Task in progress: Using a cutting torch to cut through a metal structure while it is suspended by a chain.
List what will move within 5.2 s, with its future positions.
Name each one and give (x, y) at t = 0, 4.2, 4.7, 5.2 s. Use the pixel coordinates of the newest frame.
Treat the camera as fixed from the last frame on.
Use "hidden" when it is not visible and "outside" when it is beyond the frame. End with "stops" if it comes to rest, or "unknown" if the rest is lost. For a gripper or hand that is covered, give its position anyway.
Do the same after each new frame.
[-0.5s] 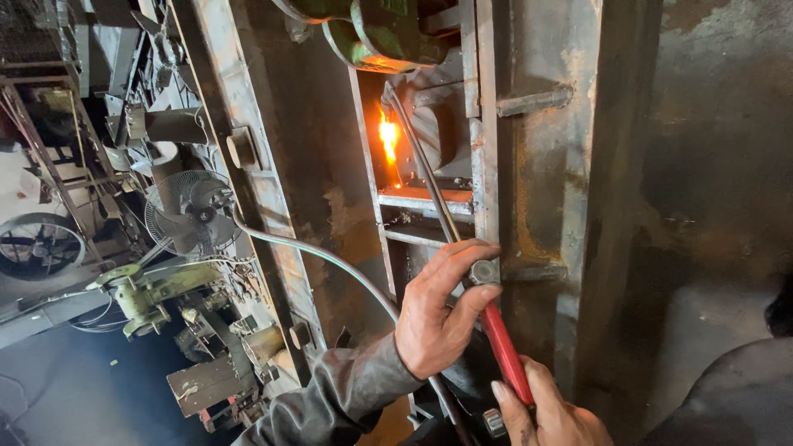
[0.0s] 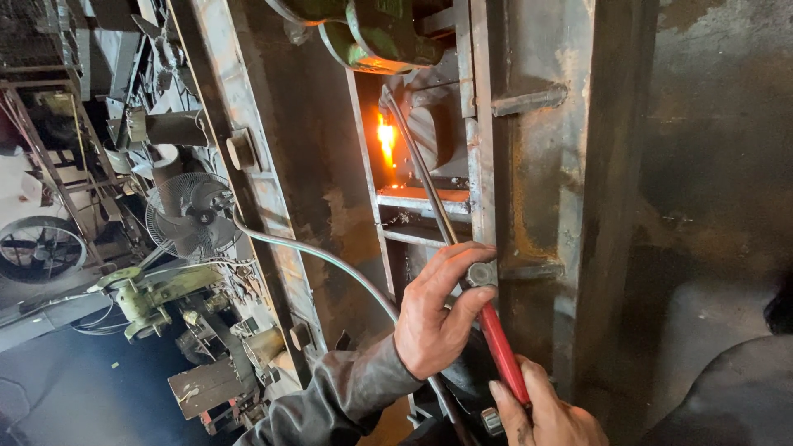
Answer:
red-handled cutting torch: (454, 242) hidden hidden (515, 240)

